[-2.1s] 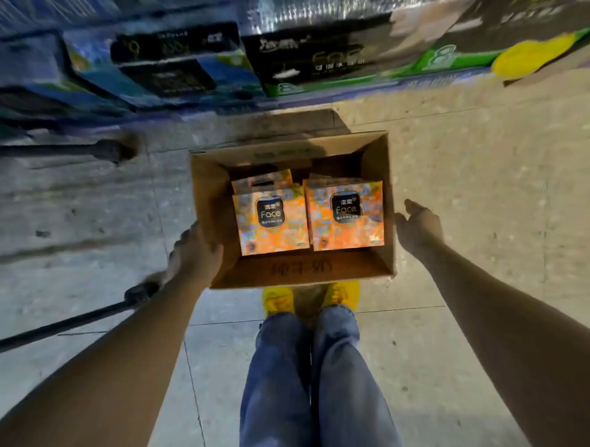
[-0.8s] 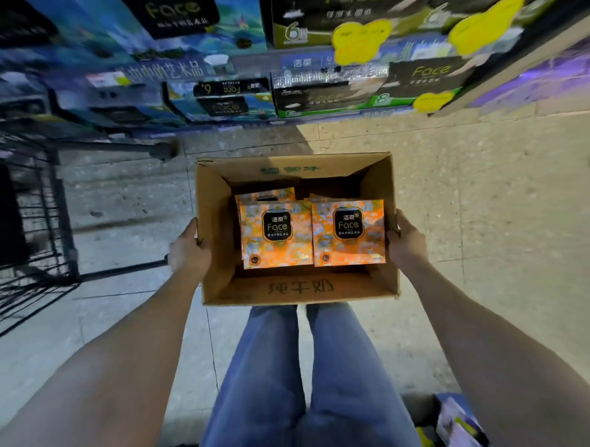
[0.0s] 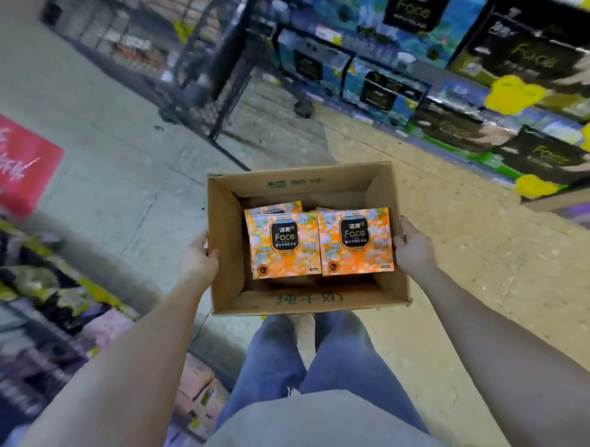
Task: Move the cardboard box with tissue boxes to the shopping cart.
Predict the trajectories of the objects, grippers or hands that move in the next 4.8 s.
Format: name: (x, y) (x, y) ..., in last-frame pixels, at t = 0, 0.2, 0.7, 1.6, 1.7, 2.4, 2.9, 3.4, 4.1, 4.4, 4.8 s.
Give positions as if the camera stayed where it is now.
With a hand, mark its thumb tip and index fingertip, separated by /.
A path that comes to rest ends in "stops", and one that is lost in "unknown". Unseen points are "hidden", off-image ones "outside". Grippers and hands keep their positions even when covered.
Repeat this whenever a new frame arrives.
open cardboard box: (307, 240) (264, 251) (117, 260) outside outside outside outside outside (175, 46) (176, 51) (177, 54)
orange Face tissue pack: (285, 244) (238, 261) (83, 280) outside outside outside outside outside (135, 9) stops
orange Face tissue pack: (355, 241) (312, 245) (163, 242) outside outside outside outside outside (186, 43) stops
left hand: (215, 251)/(216, 233) (164, 280)/(164, 260) outside outside outside outside outside outside outside outside outside
right hand: (398, 235)/(406, 217) (353, 234)/(360, 213) (206, 215)/(213, 185) outside outside outside outside outside (209, 51)/(217, 48) (208, 55)/(219, 49) (195, 42)/(209, 47)

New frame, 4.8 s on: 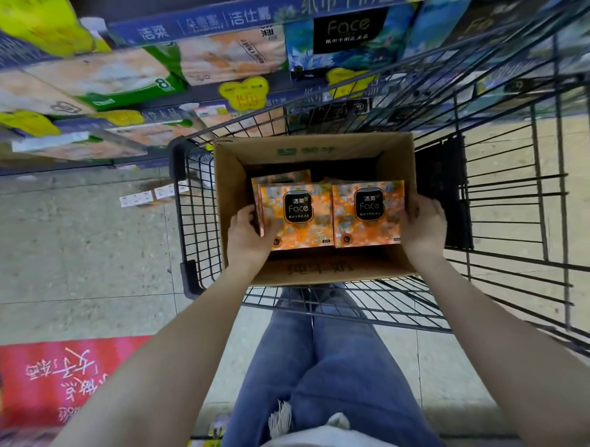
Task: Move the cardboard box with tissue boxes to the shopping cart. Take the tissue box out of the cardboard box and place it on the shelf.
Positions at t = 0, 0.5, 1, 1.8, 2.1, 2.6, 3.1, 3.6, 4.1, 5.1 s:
orange Face tissue pack: (297, 216) (296, 216) (286, 219) (237, 212) (136, 221) outside hidden hidden hidden hidden
orange Face tissue pack: (369, 214) (367, 213) (357, 207) (342, 191) (273, 185) outside hidden hidden hidden hidden
left hand: (280, 220)/(254, 208) (284, 221)/(264, 212) (274, 229)/(245, 213) (225, 227)/(197, 205) (126, 248)/(94, 219) outside unknown
right hand: (403, 211)/(409, 201) (375, 219)/(400, 207) (372, 213)/(393, 188) (362, 199)/(373, 171) (305, 181)/(311, 159) outside unknown

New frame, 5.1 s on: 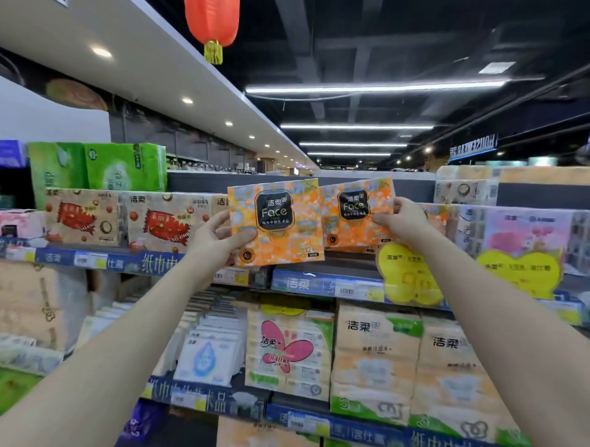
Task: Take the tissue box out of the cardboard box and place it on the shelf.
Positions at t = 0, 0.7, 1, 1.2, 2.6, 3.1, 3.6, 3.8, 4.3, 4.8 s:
orange Face tissue pack: (276, 222) (283, 228) (316, 213) (362, 204) (424, 231) stops
orange Face tissue pack: (357, 214) (351, 228) stops
left hand: (255, 233)/(241, 214) (263, 236)/(252, 214) (293, 224)/(282, 200) (339, 214)/(320, 187) (403, 228)/(384, 216) (398, 239)/(380, 220) (390, 227)/(375, 215) (385, 206)/(379, 192) (484, 327)/(472, 291) outside
right hand: (372, 217)/(378, 208) (363, 230)/(379, 226) (391, 200)/(398, 196) (418, 168)/(404, 183) (445, 232)/(454, 222) (443, 233)/(453, 222) (452, 217)/(455, 217) (447, 214)/(442, 205) (529, 345)/(517, 311) outside

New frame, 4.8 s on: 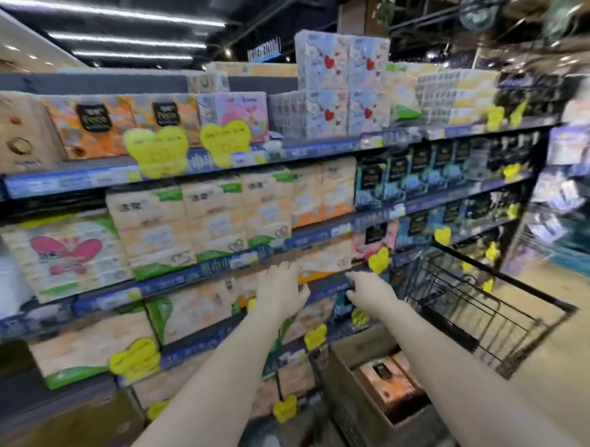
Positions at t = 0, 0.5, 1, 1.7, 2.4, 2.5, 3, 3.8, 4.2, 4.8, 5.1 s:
orange Face tissue pack: (385, 380) (385, 380) (385, 380) (385, 378) (382, 380) (383, 378) (367, 355) (276, 322) (191, 257) (72, 151) (22, 123)
orange Face tissue pack: (410, 367) (410, 367) (410, 367) (417, 368) (409, 368) (411, 367) (398, 334) (334, 283) (282, 218) (175, 111) (127, 75)
left hand: (307, 282)/(299, 264) (398, 345)/(381, 331) (391, 352)/(376, 347) (390, 380)/(367, 384) (382, 381)/(360, 386) (382, 378)/(359, 384) (367, 359)/(347, 362) (268, 344)/(244, 334) (170, 283)/(133, 273) (38, 167)/outside outside
right hand: (349, 288)/(344, 270) (438, 345)/(428, 334) (438, 344)/(434, 341) (427, 355)/(427, 358) (422, 355)/(422, 349) (421, 353)/(420, 351) (413, 324)/(407, 321) (355, 283)/(351, 278) (306, 222)/(300, 216) (199, 115)/(196, 113) (150, 80)/(149, 76)

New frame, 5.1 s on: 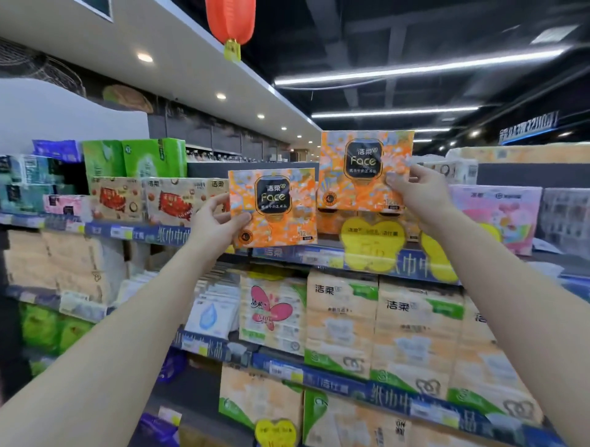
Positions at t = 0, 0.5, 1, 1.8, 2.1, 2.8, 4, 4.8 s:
orange Face tissue pack: (273, 207) (261, 175) (282, 177) (393, 193) (394, 211) (395, 210) (437, 233) hidden
orange Face tissue pack: (364, 170) (330, 202) (327, 221) (316, 208) (316, 208) (316, 208) (316, 208) hidden
left hand: (250, 215)/(236, 198) (246, 183)/(235, 169) (266, 183)/(259, 168) (377, 197)/(364, 193) (364, 206)/(358, 194) (362, 198)/(356, 189) outside outside
right hand: (385, 175)/(385, 171) (342, 198)/(348, 194) (341, 200)/(355, 202) (417, 196)/(423, 191) (418, 212)/(422, 211) (431, 204)/(431, 184) unknown

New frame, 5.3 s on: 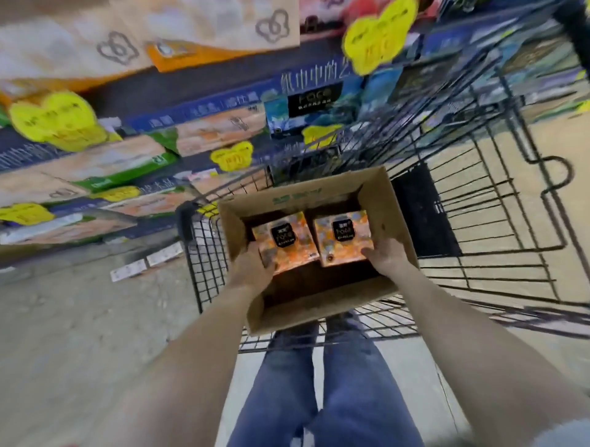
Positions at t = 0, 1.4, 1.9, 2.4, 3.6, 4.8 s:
orange Face tissue pack: (285, 242) (288, 237) (279, 240) (218, 247) hidden hidden
orange Face tissue pack: (344, 238) (342, 239) (354, 232) (344, 216) hidden hidden
left hand: (275, 257)/(258, 245) (281, 242)/(255, 230) (265, 249)/(245, 234) (198, 279)/(160, 250) unknown
right hand: (363, 248)/(370, 242) (354, 240)/(364, 225) (374, 235)/(377, 222) (379, 237)/(377, 214) unknown

